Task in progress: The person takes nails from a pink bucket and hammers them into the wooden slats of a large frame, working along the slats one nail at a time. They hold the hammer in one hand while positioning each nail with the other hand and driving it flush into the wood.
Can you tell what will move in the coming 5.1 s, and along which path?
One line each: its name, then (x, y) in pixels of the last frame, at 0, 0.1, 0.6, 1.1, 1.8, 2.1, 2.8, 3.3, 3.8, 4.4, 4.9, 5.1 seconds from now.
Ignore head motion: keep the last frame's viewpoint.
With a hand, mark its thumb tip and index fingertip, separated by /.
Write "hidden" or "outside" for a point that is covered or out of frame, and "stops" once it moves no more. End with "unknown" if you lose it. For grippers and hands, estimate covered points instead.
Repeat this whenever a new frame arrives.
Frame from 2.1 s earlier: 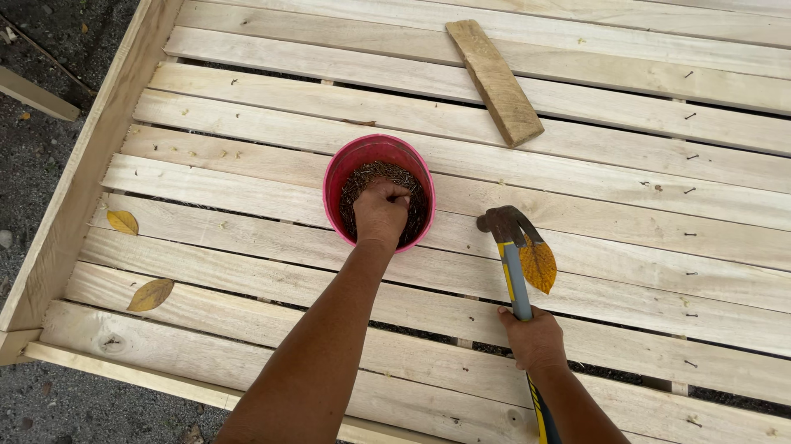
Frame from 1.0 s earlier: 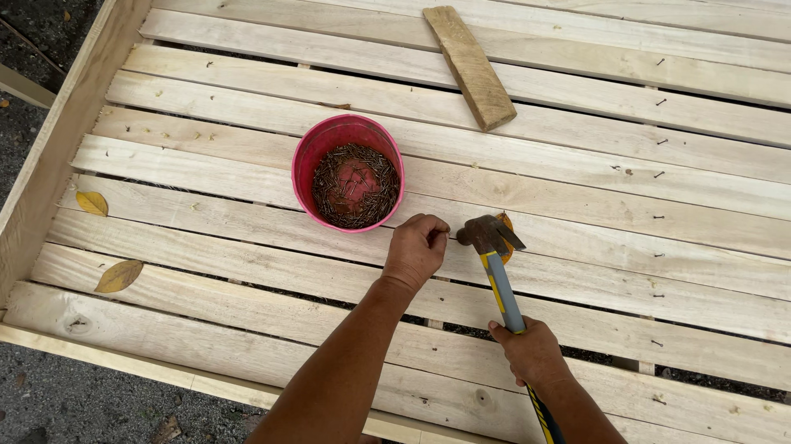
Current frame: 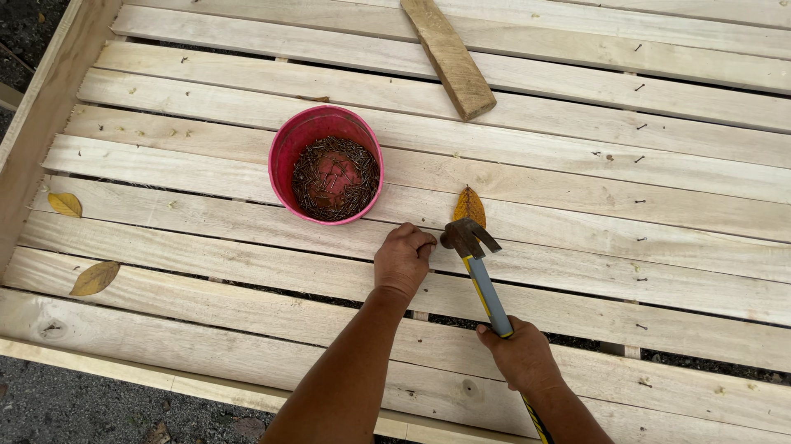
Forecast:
claw hammer with grey and yellow handle: (483, 284) (483, 284) (481, 280) (484, 280) (481, 271) (489, 251) (493, 242) stops
small metal nail: hidden hidden hidden hidden hidden hidden hidden (357, 172) (450, 192) (443, 207) (444, 213) (443, 214)
left hand: (431, 245)/(433, 242) (432, 246)/(434, 243) (424, 249)/(425, 244) (421, 248)/(423, 244) (368, 190)/(373, 173) (365, 192)/(365, 185) (357, 177)/(360, 151) (361, 175)/(365, 166) (451, 195)/(450, 193) (443, 205)/(441, 205) (444, 213)/(444, 211) (444, 216)/(443, 213)
right hand: (476, 327)/(490, 338) (476, 327)/(489, 344) (478, 327)/(490, 343) (469, 324)/(476, 340) (469, 319)/(481, 333) (476, 292)/(488, 306) (478, 282)/(490, 298) stops

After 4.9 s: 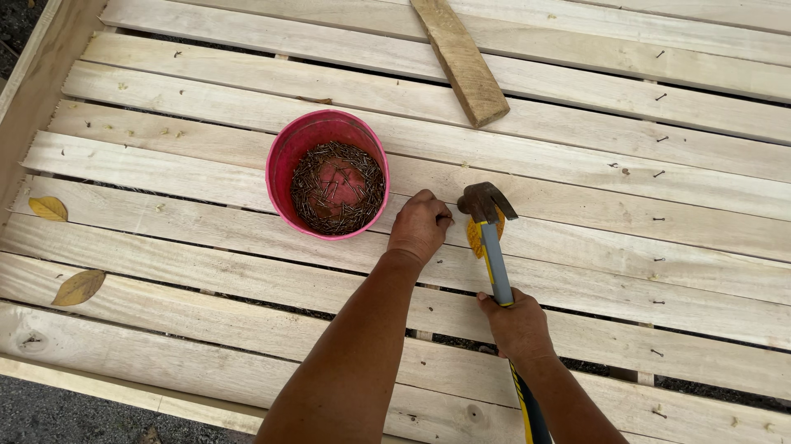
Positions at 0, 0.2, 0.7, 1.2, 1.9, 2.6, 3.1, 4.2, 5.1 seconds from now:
claw hammer with grey and yellow handle: (494, 253) (495, 255) (486, 262) (491, 263) (495, 259) (502, 231) (500, 232) (497, 238) (492, 244)
small metal nail: hidden hidden hidden hidden hidden hidden (370, 164) (374, 147) (447, 184)
left hand: (449, 221)/(448, 219) (448, 224)/(447, 221) (446, 222)/(446, 213) (426, 229)/(428, 223) (386, 177)/(387, 155) (373, 195)/(379, 184) (367, 167)/(374, 158) (372, 151)/(378, 142) (445, 186)/(446, 184)
right hand: (477, 294)/(487, 309) (478, 299)/(488, 314) (478, 306)/(493, 320) (486, 307)/(498, 319) (484, 302)/(497, 313) (490, 270)/(500, 291) (491, 272)/(499, 291) (488, 277)/(498, 296) (482, 283)/(490, 299)

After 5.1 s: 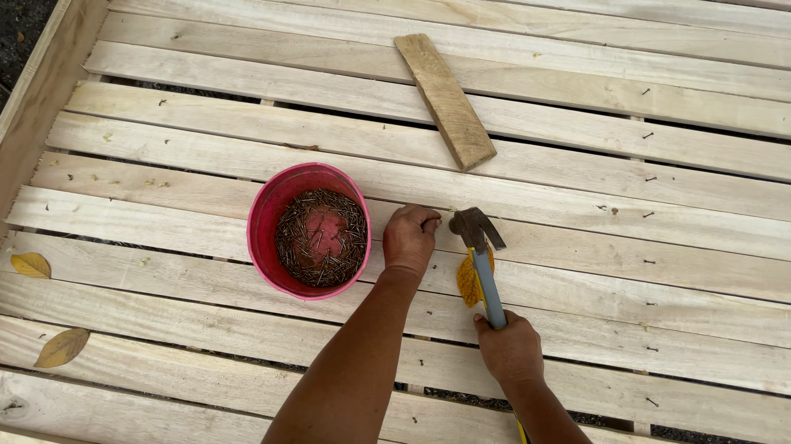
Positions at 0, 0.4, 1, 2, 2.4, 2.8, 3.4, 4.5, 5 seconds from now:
claw hammer with grey and yellow handle: (486, 276) (489, 275) (487, 268) (487, 270) (494, 264) (486, 265) stops
pink bucket of nails: (309, 231) (309, 231) (309, 231) (309, 231) (315, 229) (323, 189) (318, 195) stops
small metal nail: hidden hidden hidden hidden hidden hidden (365, 186) (424, 166) (438, 187)
left hand: (437, 220)/(438, 217) (436, 226)/(438, 223) (425, 227)/(426, 220) (427, 218)/(433, 200) (359, 207)/(341, 185) (374, 197)/(348, 148) (362, 186)/(364, 182) (423, 167)/(424, 159) (438, 184)/(440, 181)
right hand: (476, 317)/(485, 332) (477, 316)/(487, 321) (474, 311)/(486, 316) (477, 312)/(493, 318) (475, 302)/(487, 309) (477, 301)/(489, 308) (479, 294)/(493, 299) (479, 296)/(493, 303) (479, 300)/(489, 309)

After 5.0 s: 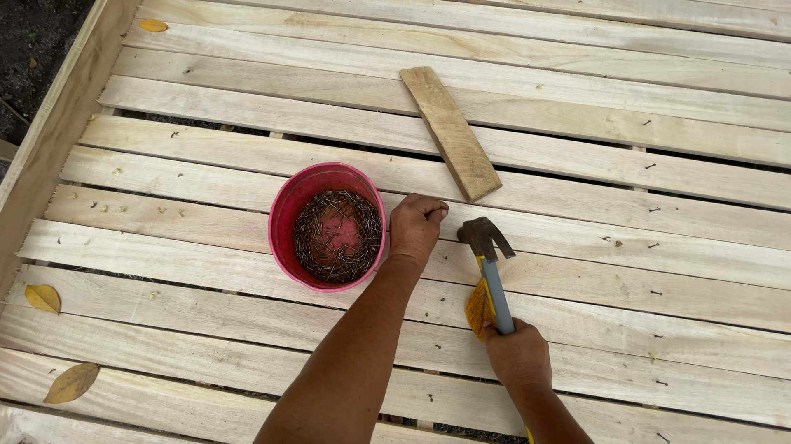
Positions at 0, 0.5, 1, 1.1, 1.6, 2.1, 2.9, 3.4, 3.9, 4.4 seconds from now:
claw hammer with grey and yellow handle: (494, 284) (491, 287) (497, 274) (495, 270) (496, 261) (500, 270) (496, 246) (495, 241) (492, 244) (488, 244)
pink bucket of nails: (328, 227) (328, 227) (328, 227) (328, 227) (328, 227) (328, 227) (338, 210) (341, 168) stops
left hand: (443, 209)/(446, 205) (445, 219)/(445, 218) (448, 224)/(448, 223) (447, 225)/(447, 223) (429, 229)/(433, 208) (427, 237)/(433, 215) (386, 206)/(368, 180) (384, 190)/(386, 167) (386, 188)/(385, 181) (380, 190)/(388, 182)
right hand: (485, 324)/(496, 332) (482, 326)/(491, 342) (482, 312)/(490, 319) (481, 307)/(491, 314) (481, 298)/(492, 304) (481, 301)/(488, 312) (480, 282)/(490, 301) (483, 276)/(493, 291) (481, 278)/(490, 293) (478, 279)/(486, 294)

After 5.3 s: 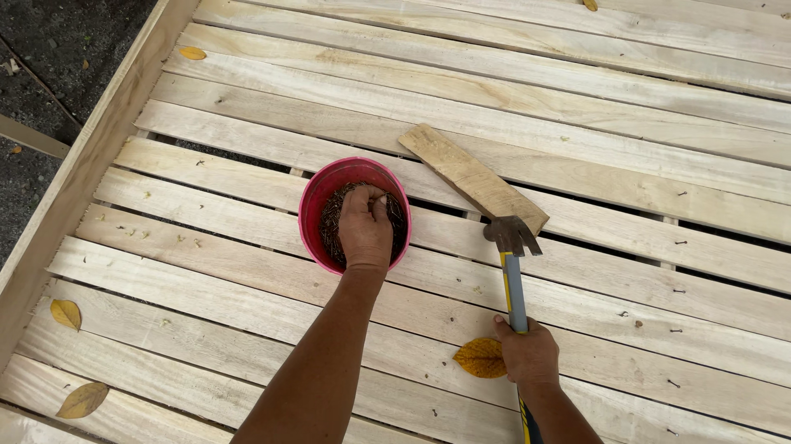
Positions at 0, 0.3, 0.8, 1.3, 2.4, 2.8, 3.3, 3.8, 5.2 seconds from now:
claw hammer with grey and yellow handle: (513, 282) (528, 263) (522, 272) (516, 288) (496, 290) (505, 291) (493, 292) (524, 251) (530, 251)
small metal nail: (381, 199) (453, 193) (466, 233) (464, 236) hidden hidden hidden hidden hidden
left hand: (381, 197)/(381, 194) (451, 195)/(450, 189) (466, 231)/(466, 231) (463, 237)/(463, 234) (439, 243)/(444, 241) (439, 244)/(445, 242) (439, 246)/(444, 241) (424, 204)/(427, 194) (383, 190)/(380, 188)
right hand: (495, 315)/(501, 336) (509, 298)/(520, 324) (499, 306)/(508, 328) (497, 323)/(505, 338) (490, 330)/(500, 340) (489, 327)/(494, 340) (484, 331)/(496, 343) (504, 280)/(515, 301) (509, 284)/(522, 303)

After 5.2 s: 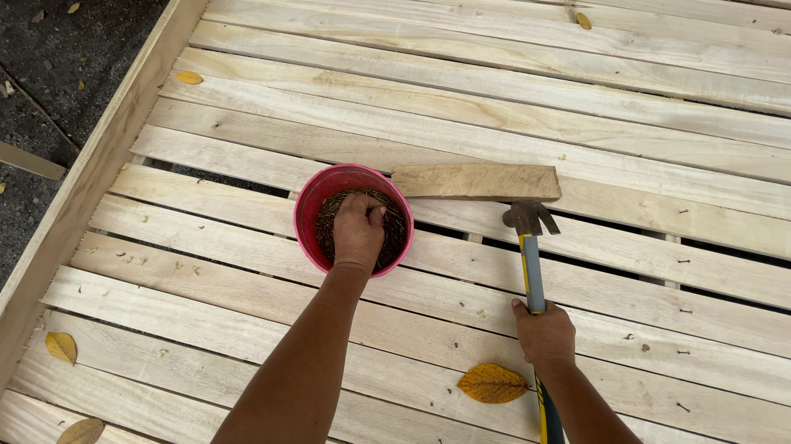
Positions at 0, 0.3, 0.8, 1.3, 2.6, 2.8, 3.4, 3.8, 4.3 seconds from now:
pink bucket of nails: (353, 222) (353, 222) (353, 222) (353, 222) (353, 222) (348, 221) (319, 248) (297, 258) (297, 258)
short wooden plank offcut: (475, 183) (475, 183) (475, 183) (475, 183) (468, 186) (469, 184) (421, 170) (381, 168) (381, 168)
small metal nail: (381, 210) (385, 212) (390, 226) (377, 207) (454, 208) (454, 207) (436, 208) (472, 212) (476, 215)
left hand: (382, 209)/(380, 207) (386, 217)/(388, 213) (391, 227)/(391, 223) (377, 209)/(378, 205) (453, 215)/(453, 212) (455, 210)/(452, 208) (436, 214)/(434, 214) (470, 213)/(472, 212) (476, 214)/(477, 213)
right hand: (512, 301)/(526, 320) (512, 303)/(524, 320) (512, 303)/(523, 319) (512, 304)/(523, 324) (506, 311)/(514, 332) stops

